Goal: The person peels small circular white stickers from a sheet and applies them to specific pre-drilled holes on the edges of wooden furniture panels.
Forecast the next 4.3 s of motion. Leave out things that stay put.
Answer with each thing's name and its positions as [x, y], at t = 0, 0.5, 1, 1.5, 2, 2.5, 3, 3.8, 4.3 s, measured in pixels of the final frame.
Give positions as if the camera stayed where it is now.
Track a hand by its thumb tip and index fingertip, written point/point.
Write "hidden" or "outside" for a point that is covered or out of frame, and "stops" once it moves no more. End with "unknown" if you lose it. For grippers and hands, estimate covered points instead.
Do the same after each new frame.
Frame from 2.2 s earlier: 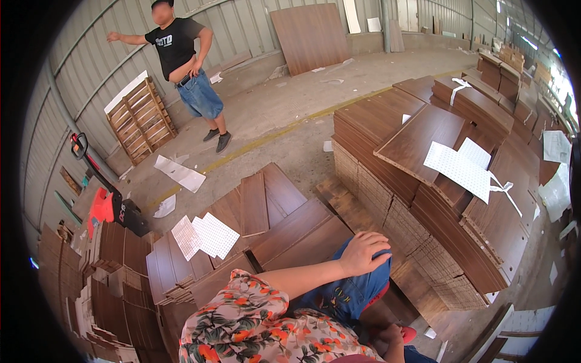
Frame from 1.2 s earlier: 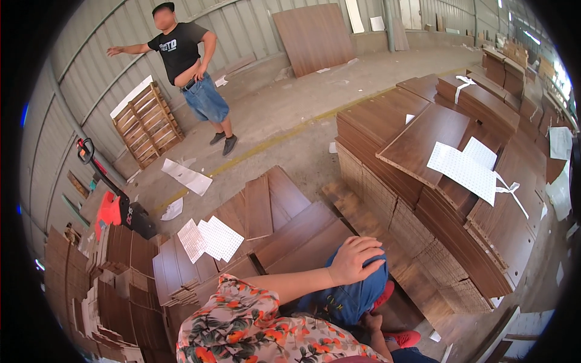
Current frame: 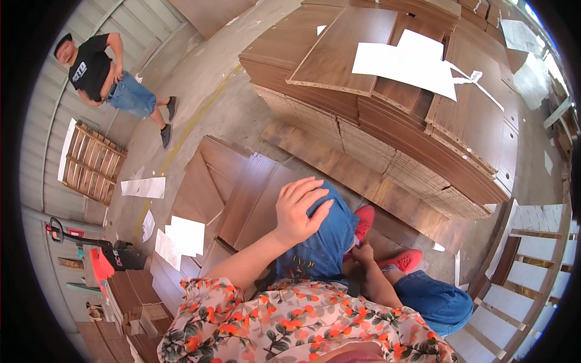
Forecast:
right hand: [352, 247]/[359, 247] [351, 251]/[347, 251] [352, 252]/[344, 254] [351, 251]/[348, 248] [350, 250]/[348, 247] [345, 250]/[343, 249] [344, 250]/[341, 249] [353, 248]/[351, 251] [348, 247]/[348, 248]

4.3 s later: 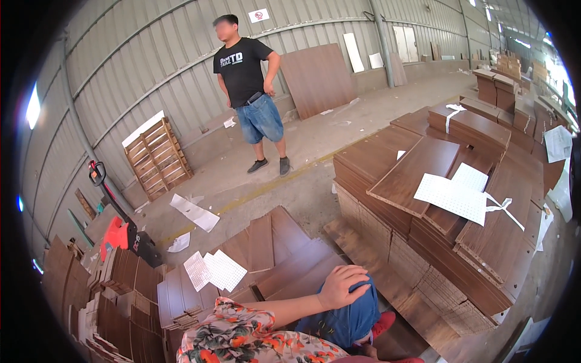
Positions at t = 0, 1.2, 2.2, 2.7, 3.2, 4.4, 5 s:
white sheet of small round stickers: [451, 197] [451, 197] [451, 197] [451, 197] [451, 197] [451, 197] [460, 257]
left hand: [366, 287]/[366, 280] [368, 285]/[368, 278] [368, 285]/[369, 278] [367, 287]/[367, 279] [373, 290]/[373, 282] [431, 209]/[436, 190] [413, 278]/[411, 280]
right hand: [359, 341]/[359, 344] [364, 343]/[367, 344] [362, 343]/[367, 344] [360, 340]/[362, 342] [360, 343]/[363, 344] [377, 346]/[383, 341] [406, 327]/[414, 314]

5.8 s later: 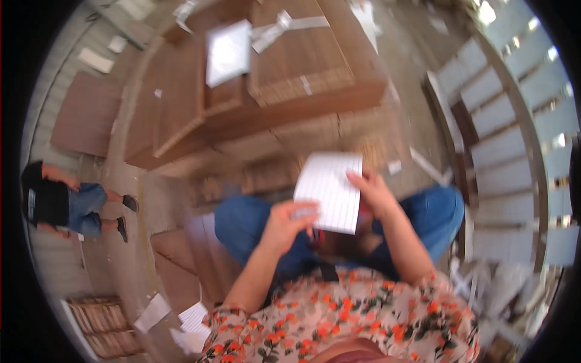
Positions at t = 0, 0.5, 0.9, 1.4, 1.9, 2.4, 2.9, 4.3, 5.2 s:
white sheet of small round stickers: [330, 191] [312, 199] [287, 185] [312, 186] [308, 185] [314, 216] [316, 189] [306, 198] [322, 199]
left hand: [315, 220]/[317, 206] [309, 214]/[307, 196] [287, 201]/[285, 186] [310, 206]/[310, 193] [304, 204]/[300, 185] [296, 194]/[298, 191] [283, 187]/[289, 181] [315, 200]/[319, 187] [312, 187]/[321, 162]
right hand: [347, 176]/[344, 173] outside [350, 163]/[340, 120] [330, 203]/[329, 190] [322, 199]/[321, 185] [326, 191]/[327, 188] [335, 181]/[335, 179] [320, 198]/[314, 190] [318, 187]/[320, 178]

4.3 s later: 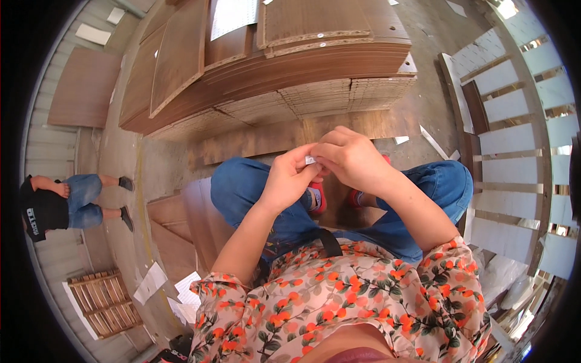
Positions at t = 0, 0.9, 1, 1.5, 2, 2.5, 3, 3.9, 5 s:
white sheet of small round stickers: [310, 161] [329, 162] [327, 139] [328, 124] [327, 128] [327, 135] [327, 134] [341, 118] [341, 121]
left hand: [320, 163]/[325, 149] [319, 148]/[330, 121] [316, 134]/[320, 108] [309, 135]/[310, 118] [306, 139]/[309, 123] [306, 143]/[309, 128] [307, 144]/[310, 129] [327, 125]/[325, 113] [343, 125]/[347, 120]
right hand: [326, 162]/[320, 152] [326, 148]/[329, 138] [349, 126]/[346, 119] [381, 89]/[379, 89] [386, 89]/[388, 90] [381, 89]/[385, 87] [387, 93]/[392, 92] [368, 112]/[354, 122] [354, 128]/[350, 122]

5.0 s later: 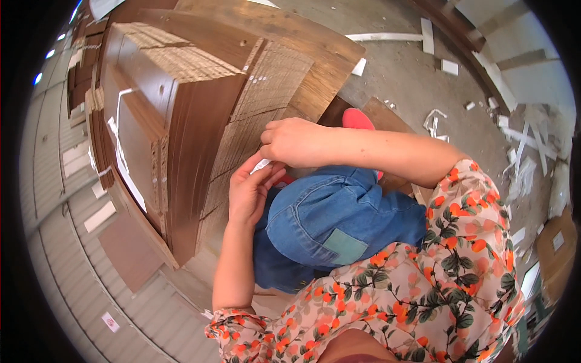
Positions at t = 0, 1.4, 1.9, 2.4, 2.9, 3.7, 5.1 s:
white sheet of small round stickers: [262, 165] [283, 172] [287, 172] [288, 168] [270, 143] [250, 184] [266, 180]
left hand: [268, 166]/[271, 151] [272, 190]/[272, 173] [276, 192]/[276, 176] [276, 187]/[277, 172] [282, 177]/[276, 157] [252, 162]/[282, 165] [247, 178]/[282, 185]
right hand: [277, 160]/[271, 156] [276, 77]/[276, 71] [285, 79]/[288, 71] [294, 63]/[302, 57] [290, 109]/[278, 134] [277, 169]/[272, 163] [284, 76]/[286, 73]

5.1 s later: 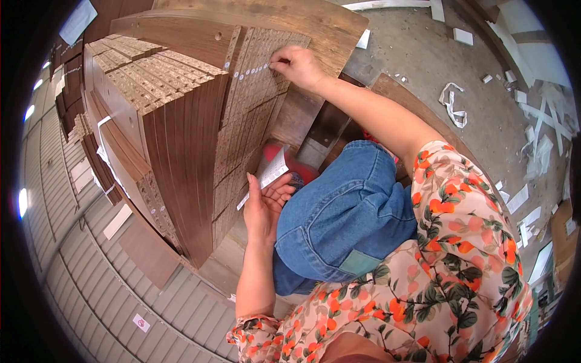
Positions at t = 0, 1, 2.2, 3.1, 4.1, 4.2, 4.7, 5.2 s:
white sheet of small round stickers: [268, 175] [271, 176] [250, 178] [260, 183] [264, 128] [264, 131] [261, 139] [281, 151]
left hand: [248, 176]/[285, 178] [251, 177]/[290, 182] [259, 166]/[279, 161] [266, 178]/[290, 182] [242, 154]/[241, 139] [250, 154]/[245, 135] [268, 157]/[250, 139] [262, 159]/[263, 149]
right hand: [274, 64]/[276, 60] [283, 68]/[284, 60] [283, 163]/[276, 160] [286, 66]/[284, 63] [286, 111]/[280, 109] [287, 114]/[281, 112] [277, 143]/[264, 127] [279, 139]/[278, 132]

